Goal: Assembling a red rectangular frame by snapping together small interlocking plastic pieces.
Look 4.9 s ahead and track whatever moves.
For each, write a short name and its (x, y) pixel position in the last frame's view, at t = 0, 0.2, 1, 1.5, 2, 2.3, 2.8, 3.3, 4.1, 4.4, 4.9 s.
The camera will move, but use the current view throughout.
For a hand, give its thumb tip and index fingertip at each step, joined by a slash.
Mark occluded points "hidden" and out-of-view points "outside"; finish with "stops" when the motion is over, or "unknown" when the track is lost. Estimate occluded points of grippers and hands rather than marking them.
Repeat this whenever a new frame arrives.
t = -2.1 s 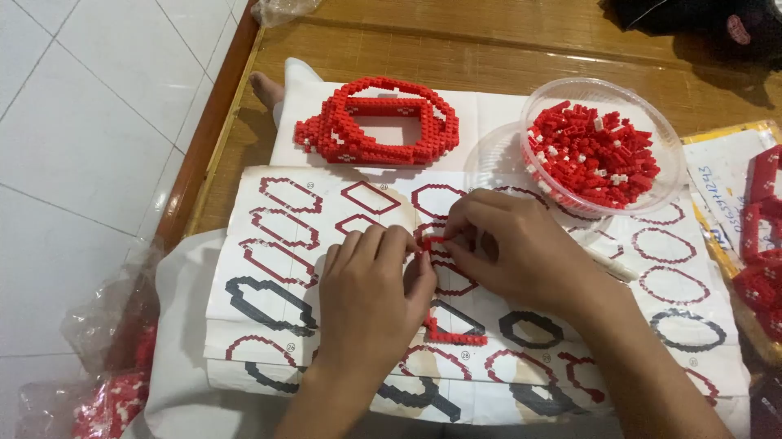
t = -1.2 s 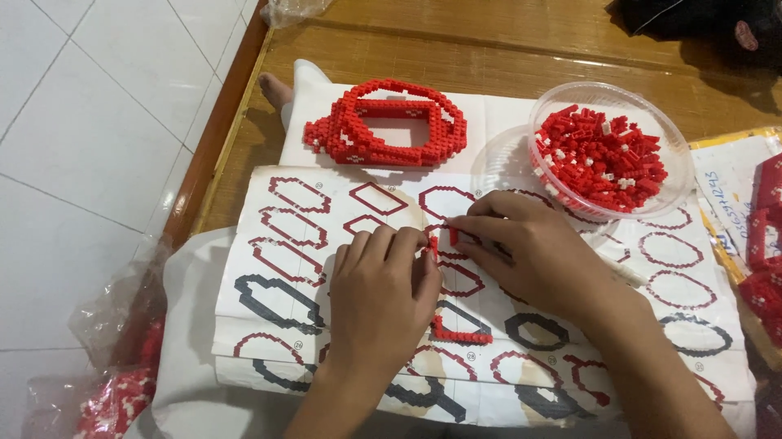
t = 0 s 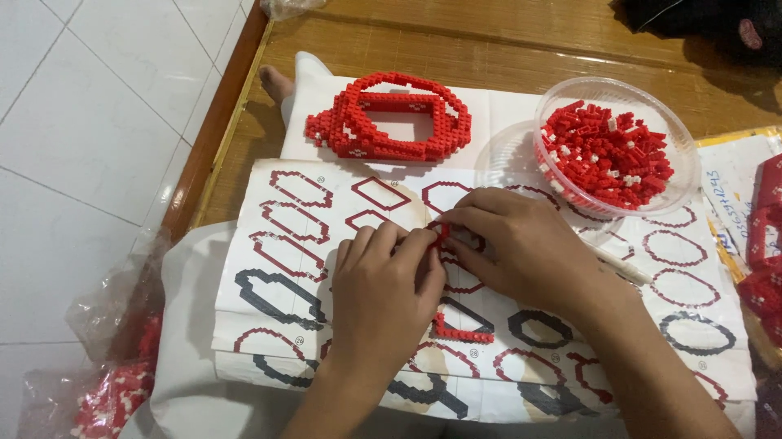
L-shaped red brick frame section: (440, 318) (439, 319) (440, 317) (439, 317) (444, 316) (445, 315) (451, 303) stops
left hand: (432, 253)/(433, 236) (432, 253)/(433, 237) (430, 256)/(433, 237) (430, 254)/(435, 236) (437, 256)/(437, 238) (438, 255)/(437, 239) (445, 270)/(441, 242) stops

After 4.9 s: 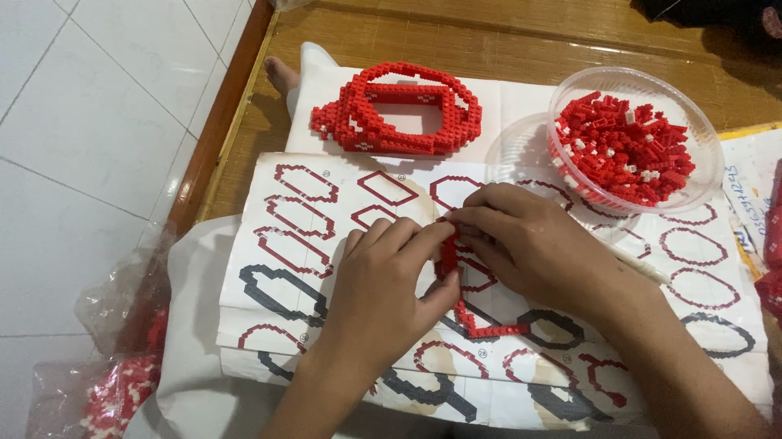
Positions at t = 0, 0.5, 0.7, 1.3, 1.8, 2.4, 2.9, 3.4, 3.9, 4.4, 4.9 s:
left hand: (454, 270)/(453, 229) (455, 270)/(453, 246) (455, 270)/(454, 246) (452, 273)/(450, 257) (452, 276)/(448, 256) (455, 272)/(448, 231) (458, 274)/(454, 232) (456, 272)/(449, 239) (455, 272)/(448, 243) (452, 274)/(446, 245) (451, 272)/(451, 229)
right hand: (466, 238)/(450, 219) (462, 237)/(451, 221) (461, 237)/(451, 224) (460, 237)/(451, 225) (461, 236)/(451, 224) (462, 239)/(487, 241) (465, 241)/(464, 224) (464, 234)/(456, 216) (465, 235)/(457, 218) (466, 237)/(461, 218) (468, 239)/(459, 226)

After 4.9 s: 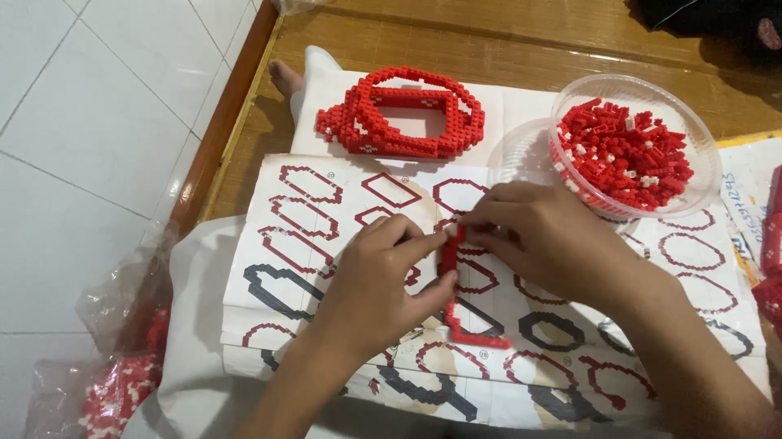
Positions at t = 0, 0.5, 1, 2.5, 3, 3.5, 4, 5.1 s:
L-shaped red brick frame section: (450, 302) (410, 259) (411, 260) (420, 220) (435, 207) (478, 211) (516, 204) (515, 199)
small red brick: (461, 232) (453, 240) (457, 241) (470, 234) (472, 244) hidden hidden hidden
small white plastic hammer tool: hidden (640, 266) (640, 266) (594, 239) stops
left hand: (453, 273)/(454, 231) (425, 251)/(444, 232) (423, 253)/(445, 231) (417, 257)/(455, 228) (422, 250)/(463, 236) (480, 291)/(482, 276) (501, 282)/(518, 258) (496, 273)/(517, 252)
right hand: (471, 241)/(461, 228) (476, 250)/(463, 245) (491, 250)/(460, 248) (618, 262)/(616, 248) (613, 263)/(613, 248) (615, 265)/(613, 250) (657, 176)/(657, 164) (627, 165)/(612, 159)

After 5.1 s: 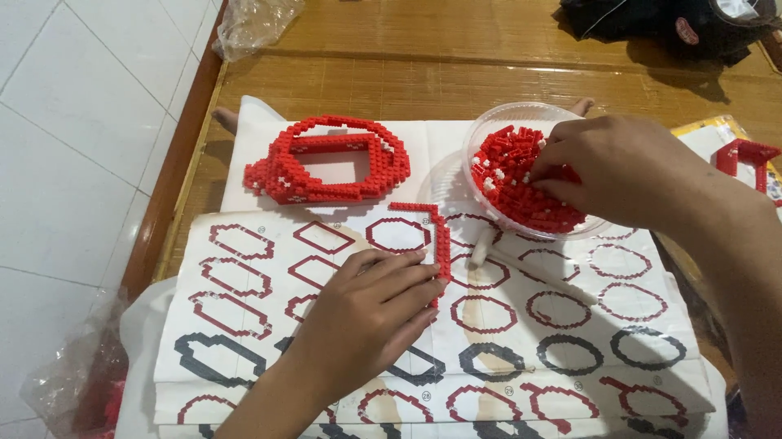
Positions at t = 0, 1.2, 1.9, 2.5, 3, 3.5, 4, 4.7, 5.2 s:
left hand: (429, 310)/(446, 289) (438, 318)/(433, 271) (393, 286)/(396, 276) (405, 301)/(408, 290) (405, 293)/(403, 302) (401, 302)/(409, 299) (403, 295)/(409, 298) (416, 297)/(414, 297) (412, 294)/(412, 297)
right hand: (549, 186)/(537, 180) (442, 298)/(439, 279) (463, 298)/(457, 285) (453, 300)/(439, 290) (444, 293)/(434, 284) (442, 289)/(425, 285) stops

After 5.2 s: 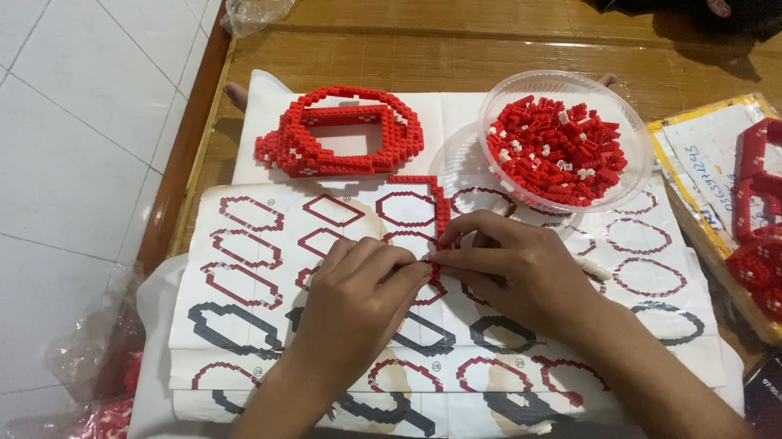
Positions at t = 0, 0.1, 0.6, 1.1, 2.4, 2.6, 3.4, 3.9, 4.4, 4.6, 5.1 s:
left hand: (421, 270)/(421, 272) (412, 269)/(421, 272) (408, 271)/(421, 265) (409, 273)/(423, 264) (409, 293)/(413, 262) (406, 289)/(413, 272) (414, 276)/(427, 267) (419, 280)/(428, 265) stops

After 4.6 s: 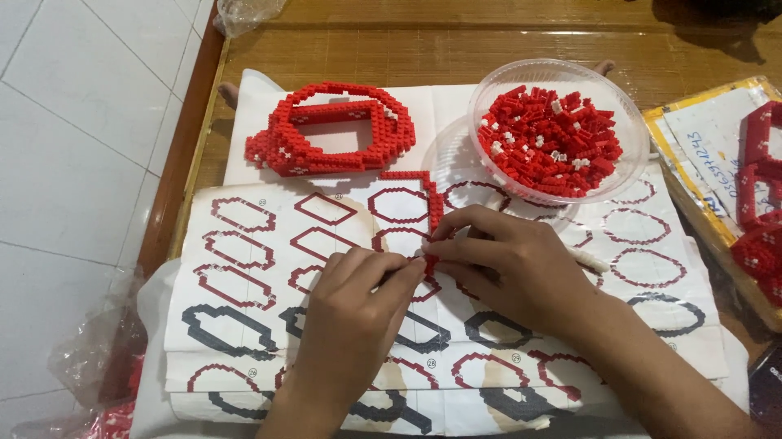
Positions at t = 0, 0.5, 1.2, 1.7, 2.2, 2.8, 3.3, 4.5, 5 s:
left hand: (413, 275)/(419, 262) (413, 279)/(418, 260) (404, 275)/(406, 251) (394, 279)/(411, 263) (403, 280)/(419, 260) (393, 280)/(419, 264) (415, 276)/(422, 260) (401, 275)/(420, 261) (398, 278)/(421, 260)

